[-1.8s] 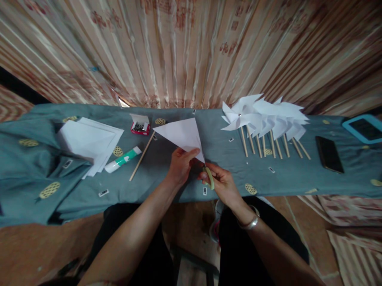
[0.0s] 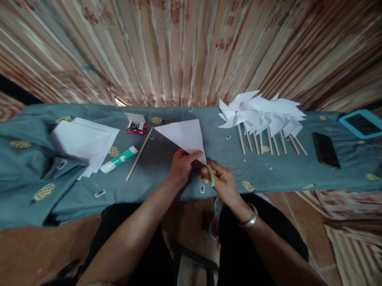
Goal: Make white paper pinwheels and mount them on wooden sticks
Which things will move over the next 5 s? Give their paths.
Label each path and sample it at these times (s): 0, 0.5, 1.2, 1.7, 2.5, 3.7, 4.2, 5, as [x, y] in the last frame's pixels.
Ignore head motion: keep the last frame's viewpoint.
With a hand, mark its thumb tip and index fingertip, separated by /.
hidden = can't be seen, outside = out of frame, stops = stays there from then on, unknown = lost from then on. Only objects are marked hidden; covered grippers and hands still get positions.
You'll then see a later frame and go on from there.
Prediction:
white square paper sheet: [186, 136] [187, 137] [188, 137] [174, 134] [170, 136] [200, 164] [196, 162] [203, 205]
green-handled scissors: [208, 168] [209, 167] [210, 167] [250, 159] [226, 163] [234, 157] stops
left hand: [205, 153]/[200, 153] [205, 155]/[202, 154] [206, 155]/[201, 153] [196, 151]/[190, 149] [190, 153]/[185, 151] [208, 195]/[205, 183] [204, 187]/[201, 172] [200, 180]/[196, 188]
right hand: [201, 170]/[197, 167] [200, 170]/[198, 165] [203, 166]/[199, 167] [259, 151]/[238, 155] [230, 157]/[223, 160] [220, 147]/[211, 154] [216, 150]/[212, 154] [197, 176]/[196, 173]

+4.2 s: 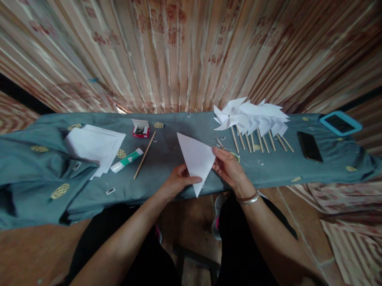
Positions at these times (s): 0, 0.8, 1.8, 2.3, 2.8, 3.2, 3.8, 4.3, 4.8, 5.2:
white square paper sheet: [196, 159] [204, 195] [211, 177] [198, 160] [200, 158] [197, 153] [195, 166] [189, 164] [196, 171] [193, 171]
left hand: [204, 178]/[201, 168] [201, 174]/[197, 182] [202, 172]/[200, 169] [188, 158]/[190, 157] [187, 157]/[188, 152] [198, 176]/[214, 166] [182, 178]/[190, 177] [185, 184]/[193, 182] [190, 183]/[193, 187] [184, 177]/[186, 167]
right hand: [212, 147]/[210, 151] [197, 169]/[197, 168] [211, 147]/[211, 155] [221, 160]/[209, 152] [209, 160]/[205, 154] [206, 163]/[203, 146] [209, 161]/[208, 147] [202, 181]/[191, 176] [208, 179]/[209, 185] [204, 168]/[203, 170]

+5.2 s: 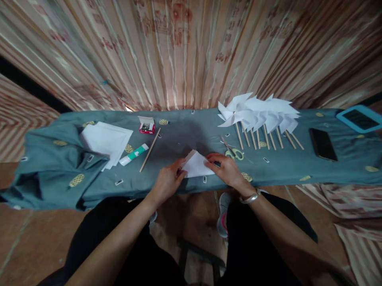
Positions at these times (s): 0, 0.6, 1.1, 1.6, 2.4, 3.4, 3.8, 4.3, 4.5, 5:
left hand: [186, 171]/[188, 161] [200, 186]/[204, 173] [198, 187]/[203, 170] [198, 187]/[202, 169] [199, 187]/[199, 167] [196, 188]/[198, 169] [197, 189]/[201, 170] [172, 194]/[176, 175] [165, 196]/[168, 177] [180, 185]/[183, 168]
right hand: [206, 163]/[206, 165] [204, 158]/[205, 162] [203, 157]/[204, 161] [203, 157]/[204, 160] [203, 158]/[203, 154] [224, 170]/[228, 151] [210, 170]/[213, 153] [210, 171]/[212, 155] [213, 171]/[212, 156] [215, 171]/[214, 155]

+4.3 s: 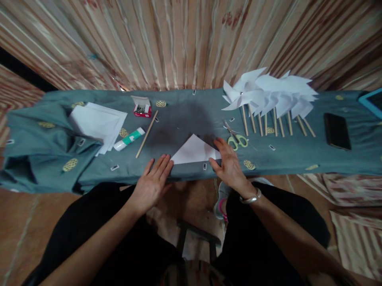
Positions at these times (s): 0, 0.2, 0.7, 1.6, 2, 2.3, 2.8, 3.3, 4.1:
white square paper sheet: [193, 152] [198, 149] [202, 148] [201, 148] [197, 139] [195, 135] [198, 141] [193, 131] [185, 118]
left hand: [169, 181]/[173, 162] [162, 183]/[165, 164] [178, 172]/[181, 154] [178, 173]/[178, 156] [171, 144]/[169, 133] [187, 143]/[189, 149] [185, 142]/[183, 145] [184, 131]/[183, 139] [175, 125]/[172, 126]
right hand: [210, 158]/[213, 142] [213, 158]/[213, 143] [216, 158]/[214, 142] [216, 152]/[215, 146] [220, 143]/[218, 143] [221, 137]/[219, 137] [223, 132]/[222, 119] [206, 139]/[208, 130] [238, 141]/[240, 136]

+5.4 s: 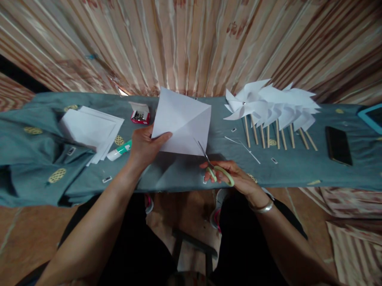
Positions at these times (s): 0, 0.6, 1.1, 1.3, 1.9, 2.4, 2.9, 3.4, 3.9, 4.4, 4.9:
white square paper sheet: [183, 124] [183, 125] [182, 125] [181, 126] [181, 126] [185, 129] [184, 128] [188, 132] [191, 135] stops
left hand: [170, 134]/[166, 133] [170, 135]/[166, 133] [170, 136]/[167, 132] [169, 135]/[167, 133] [168, 136]/[166, 133] [171, 138]/[169, 139] [171, 138]/[169, 139] [175, 141]/[172, 143] [177, 144]/[175, 145] stops
right hand: [214, 174]/[201, 168] [213, 176]/[200, 170] [212, 177]/[200, 171] [211, 178]/[200, 171] [208, 180]/[200, 170] [207, 177]/[199, 170] [206, 177]/[199, 170] [206, 178]/[201, 173] [205, 177]/[206, 178] stops

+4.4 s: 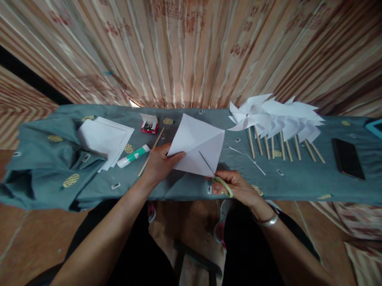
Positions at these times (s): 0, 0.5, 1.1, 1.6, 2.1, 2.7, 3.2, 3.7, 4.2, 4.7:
white square paper sheet: [198, 145] [198, 145] [197, 146] [185, 139] [209, 177] [213, 138] [192, 132] [175, 120] [182, 125] [183, 124]
green-handled scissors: [215, 176] [216, 176] [216, 176] [232, 176] [241, 159] [248, 140] [228, 142] [205, 176] [202, 174] [202, 173]
left hand: [185, 153]/[183, 153] [186, 154]/[183, 154] [186, 154]/[183, 156] [175, 147]/[173, 146] [195, 178]/[192, 178] [202, 170]/[196, 145] [196, 148]/[189, 140] [182, 135]/[174, 130] [186, 139]/[181, 134] [187, 140]/[182, 136]
right hand: [211, 188]/[209, 185] [212, 188]/[209, 187] [211, 188]/[212, 188] [234, 187]/[222, 182] [229, 167]/[230, 149] [229, 149]/[236, 146] [215, 147]/[216, 144] [197, 186]/[193, 178] [195, 182]/[191, 178] [196, 182]/[192, 178]

